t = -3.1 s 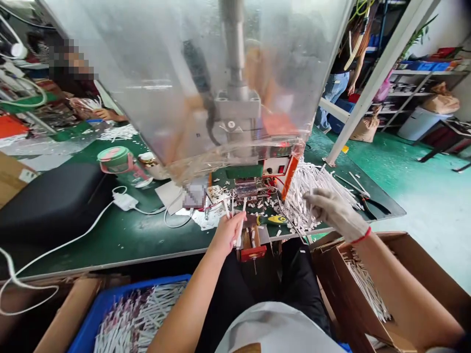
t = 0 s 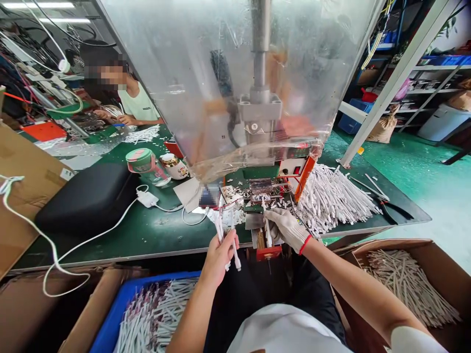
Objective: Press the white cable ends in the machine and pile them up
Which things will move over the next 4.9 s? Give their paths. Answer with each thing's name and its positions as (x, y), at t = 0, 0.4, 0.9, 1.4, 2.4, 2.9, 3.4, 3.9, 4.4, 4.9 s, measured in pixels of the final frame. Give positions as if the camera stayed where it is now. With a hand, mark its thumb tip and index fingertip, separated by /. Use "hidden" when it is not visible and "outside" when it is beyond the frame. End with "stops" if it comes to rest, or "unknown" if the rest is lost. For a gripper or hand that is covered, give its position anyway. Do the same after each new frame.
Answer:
bunch of white cables: (221, 233) (223, 234) (233, 233) (217, 228) (234, 220) (214, 238) (230, 234) (225, 227) (257, 216) (236, 225)
white cable: (235, 250) (239, 240) (256, 232) hidden hidden hidden hidden hidden hidden hidden
white cable: (266, 225) (266, 222) (266, 225) (266, 225) (249, 227) (230, 240) (255, 230) hidden hidden hidden
white cable: hidden hidden hidden hidden (301, 231) (267, 221) (266, 224) (266, 224) (266, 223) (248, 224)
left hand: (237, 228)/(237, 242) (243, 231)/(246, 241) (251, 239)/(241, 258) (236, 223)/(232, 235) (252, 218)/(250, 229) (232, 232)/(231, 247) (251, 238)/(243, 250) (244, 228)/(237, 235) (274, 213)/(268, 220) (253, 221)/(249, 231)
right hand: (263, 212)/(269, 220) (262, 210)/(266, 218) (267, 221)/(270, 224) (334, 198)/(336, 207) (294, 213)/(296, 221) (262, 208)/(266, 214) (267, 216)/(271, 221) (325, 201)/(325, 204) (349, 190)/(350, 192) (351, 173)/(348, 173)

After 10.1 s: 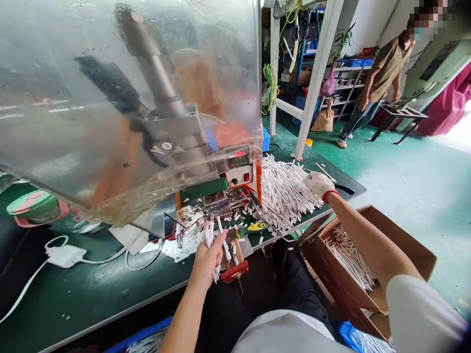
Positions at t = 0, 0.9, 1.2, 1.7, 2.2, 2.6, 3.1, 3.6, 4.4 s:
bunch of white cables: (210, 240) (159, 294) (163, 290) (196, 270) (187, 267) (211, 241) (170, 284) (168, 289) (161, 280)
white cable: (224, 238) (178, 291) (183, 288) (216, 273) hidden hidden hidden hidden hidden
white cable: hidden (225, 240) (225, 240) (224, 237) (224, 237) (222, 240) (185, 280) (185, 273) hidden
white cable: hidden hidden hidden hidden hidden (296, 179) (225, 242) stops
left hand: (227, 232)/(225, 241) (178, 275)/(182, 294) (185, 276)/(184, 298) (216, 276)/(210, 293) (200, 251)/(189, 269) (225, 229)/(226, 239) (185, 265)/(190, 280) (185, 272)/(189, 290) (183, 267)/(183, 267)
right hand: (306, 179)/(309, 181) (217, 226)/(223, 232) (217, 224)/(222, 230) (222, 274)/(231, 277) (300, 178)/(303, 177) (294, 174)/(295, 172) (222, 236)/(228, 240) (221, 229)/(225, 234) (291, 185)/(293, 189)

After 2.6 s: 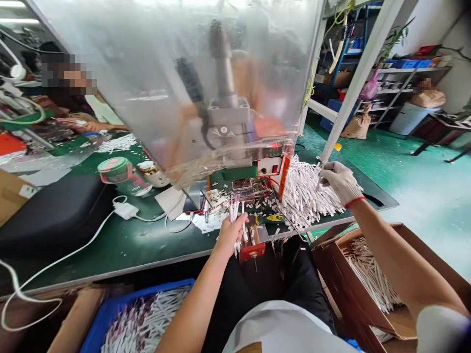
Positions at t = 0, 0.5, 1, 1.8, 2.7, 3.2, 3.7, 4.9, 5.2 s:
bunch of white cables: (235, 220) (201, 245) (199, 249) (195, 241) (216, 230) (197, 244) (205, 246) (235, 219) (226, 224)
white cable: (244, 222) (212, 246) (212, 241) hidden hidden hidden hidden hidden hidden
white cable: (321, 178) (247, 223) (247, 222) (245, 223) (227, 229) (209, 248) (226, 233) hidden hidden
white cable: hidden hidden hidden hidden (287, 222) (246, 220) (246, 222) (246, 222) (237, 222)
left hand: (249, 212)/(247, 221) (214, 233)/(215, 247) (214, 239)/(213, 255) (212, 235)/(211, 236) (232, 220)/(230, 233) (212, 236)/(213, 250) (223, 240)/(220, 254) (248, 214)/(243, 226) (242, 219)/(239, 228)
right hand: (319, 173)/(320, 172) (245, 218)/(249, 222) (244, 213)/(246, 217) (315, 183)/(316, 187) (282, 205)/(286, 210) (243, 210)/(248, 215) (243, 205)/(250, 211) (328, 176)/(332, 174) (326, 176)/(325, 180)

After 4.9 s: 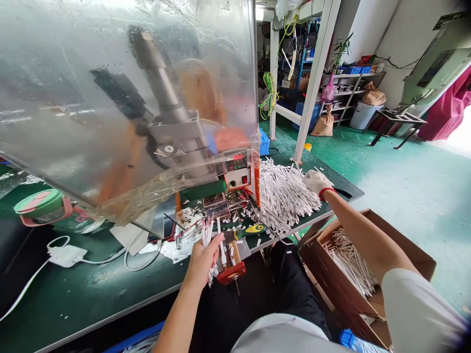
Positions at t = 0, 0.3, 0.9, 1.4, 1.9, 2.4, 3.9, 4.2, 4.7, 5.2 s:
bunch of white cables: (208, 241) (197, 250) (171, 284) (171, 289) (194, 280) (182, 268) (175, 276) (177, 275) (199, 261) (214, 238)
white cable: (222, 241) (210, 246) (186, 278) (186, 283) hidden hidden hidden hidden hidden hidden
white cable: hidden hidden (226, 244) (226, 241) (219, 242) (219, 242) (184, 274) (188, 269) (214, 256) hidden
left hand: (223, 233)/(219, 247) (215, 241)/(214, 252) (189, 270)/(194, 282) (189, 273)/(193, 286) (210, 285)/(202, 297) (202, 257)/(198, 271) (190, 262)/(195, 275) (194, 263)/(199, 275) (213, 264)/(198, 289) (227, 235)/(218, 254)
right hand: (301, 177)/(304, 175) (298, 178)/(298, 182) (216, 228)/(224, 231) (216, 224)/(224, 226) (215, 266)/(224, 270) (290, 190)/(290, 190) (224, 224)/(231, 228) (223, 224)/(230, 228) (230, 221)/(239, 227) (288, 191)/(293, 193)

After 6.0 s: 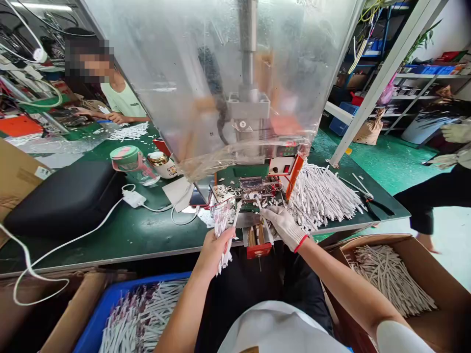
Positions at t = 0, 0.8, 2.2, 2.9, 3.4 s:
bunch of white cables: (222, 231) (212, 237) (230, 233) (236, 242) (247, 214)
left hand: (235, 227)/(232, 240) (227, 232)/(226, 244) (242, 236)/(234, 246) (249, 245)/(234, 256) (258, 214)/(256, 216)
right hand: (259, 210)/(267, 218) (258, 210)/(262, 219) (257, 207)/(263, 212) (275, 201)/(281, 214) (280, 227)/(282, 234)

